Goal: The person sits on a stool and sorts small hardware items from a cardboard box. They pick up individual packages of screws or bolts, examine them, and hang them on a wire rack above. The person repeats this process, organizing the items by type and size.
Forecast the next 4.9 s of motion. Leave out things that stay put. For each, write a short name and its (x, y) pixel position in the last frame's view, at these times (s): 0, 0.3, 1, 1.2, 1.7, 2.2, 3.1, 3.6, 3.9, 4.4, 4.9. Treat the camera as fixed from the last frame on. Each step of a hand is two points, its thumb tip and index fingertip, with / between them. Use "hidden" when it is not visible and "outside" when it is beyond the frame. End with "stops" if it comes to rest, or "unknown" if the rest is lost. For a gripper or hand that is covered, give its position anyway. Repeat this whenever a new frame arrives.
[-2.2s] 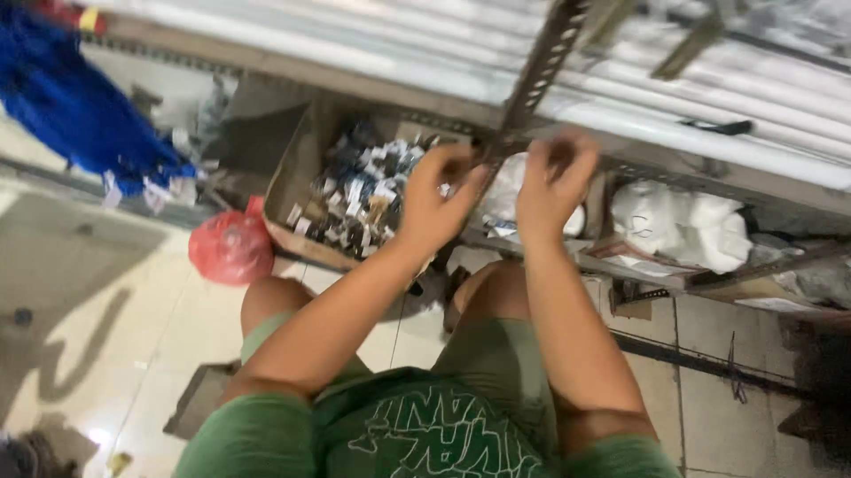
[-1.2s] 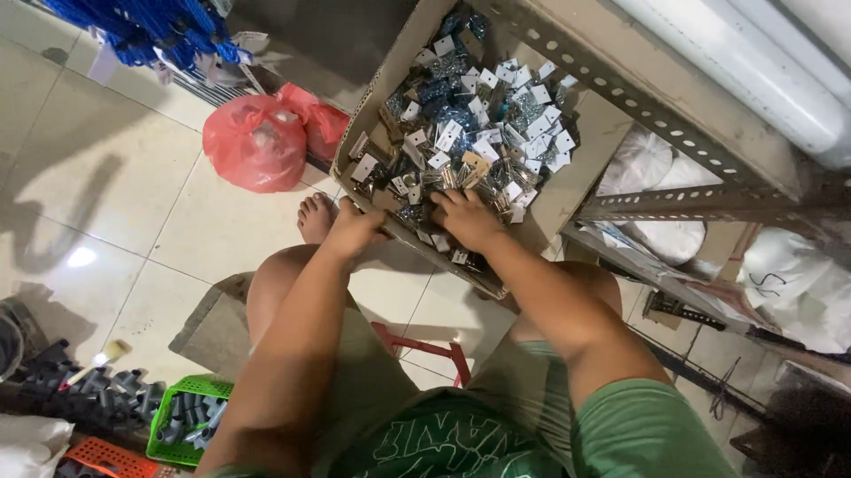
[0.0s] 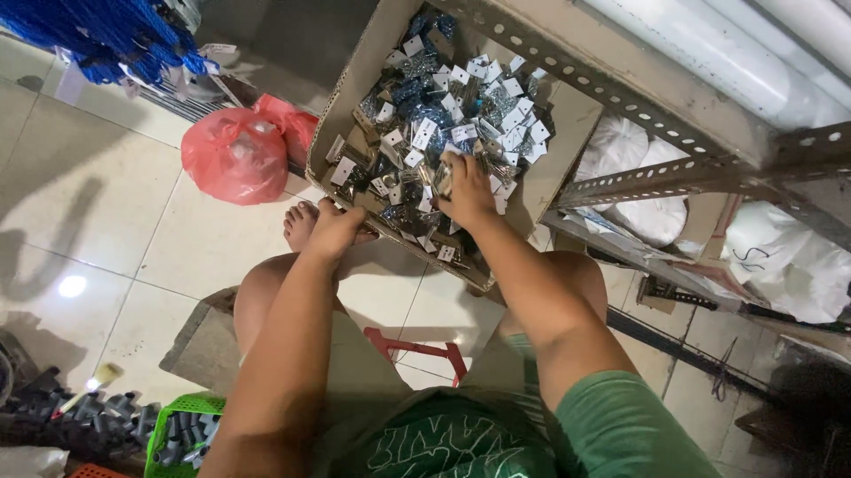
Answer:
packet of long brass bolts with white label: hidden hidden hidden hidden hidden hidden (452, 163) (467, 164) (486, 156) (482, 154) (480, 152)
left hand: (371, 212)/(347, 212) (368, 210)/(341, 204) (443, 178)/(455, 161) (437, 178)/(440, 165) (415, 183)/(415, 155) (411, 185)/(408, 158) (405, 186)/(397, 178) (416, 176)/(417, 179) (404, 174)/(397, 153) (402, 170)/(405, 158) (409, 162)/(405, 156)
right hand: (437, 201)/(450, 156) (431, 215)/(427, 188) (478, 185)/(485, 179) (471, 193)/(483, 193) (485, 176)/(488, 164) (465, 198)/(462, 191) (443, 173)/(449, 170) (482, 165)/(480, 165) (499, 167)/(498, 167) (495, 169)/(494, 167) (493, 169)/(490, 165)

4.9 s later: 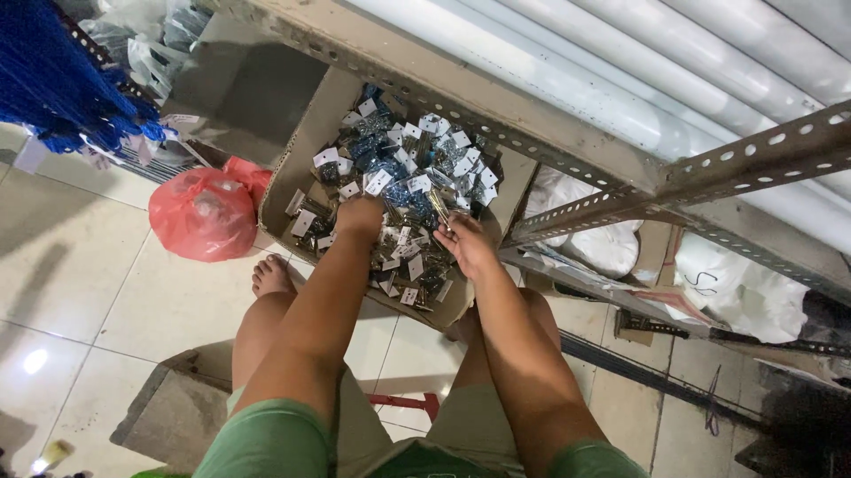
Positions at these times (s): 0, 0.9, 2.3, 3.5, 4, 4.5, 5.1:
packet of long brass bolts with white label: (437, 203) (444, 198) (639, 370) outside outside outside (553, 321)
small packet of hardware with white label: hidden (383, 189) (567, 340) outside outside outside outside
left hand: (374, 215)/(369, 210) (379, 184)/(380, 176) (550, 339)/(544, 317) unknown
right hand: (450, 218)/(448, 214) (444, 227)/(441, 212) (581, 344)/(569, 349) outside/(777, 33) outside/(794, 53) outside (516, 365)/(522, 355)

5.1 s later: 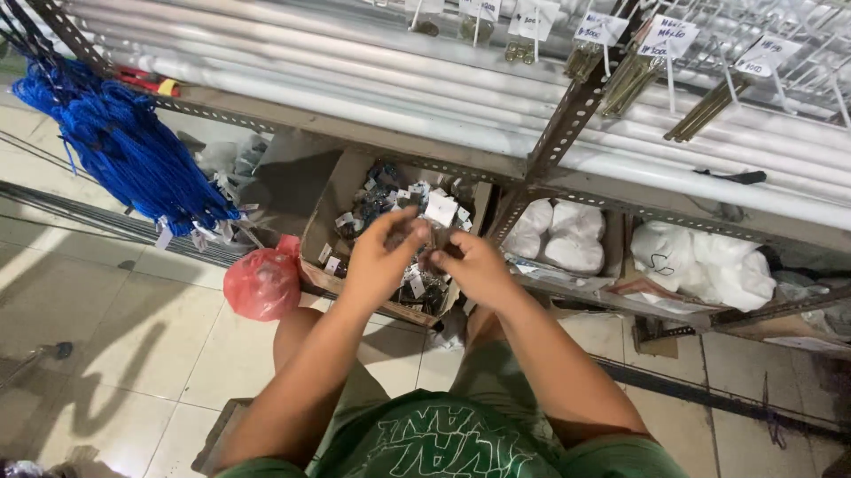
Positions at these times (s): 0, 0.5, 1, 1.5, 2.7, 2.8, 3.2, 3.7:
packet of long brass bolts with white label: (436, 226) (428, 256) (440, 260) (445, 258) (539, 248) (577, 244) (715, 181) (732, 150)
left hand: (426, 231)/(418, 215) (421, 254)/(417, 227) (435, 260)/(433, 250) (445, 264)/(433, 250) (562, 237)/(557, 232) (606, 228)/(603, 230) (738, 155)/(719, 174) (742, 118)/(734, 116)
right hand: (427, 260)/(436, 261) (438, 267)/(428, 258) (435, 279)/(437, 266) (442, 268)/(438, 252) (526, 273)/(526, 272) (558, 262)/(565, 255) (752, 159)/(750, 163) (782, 120)/(764, 127)

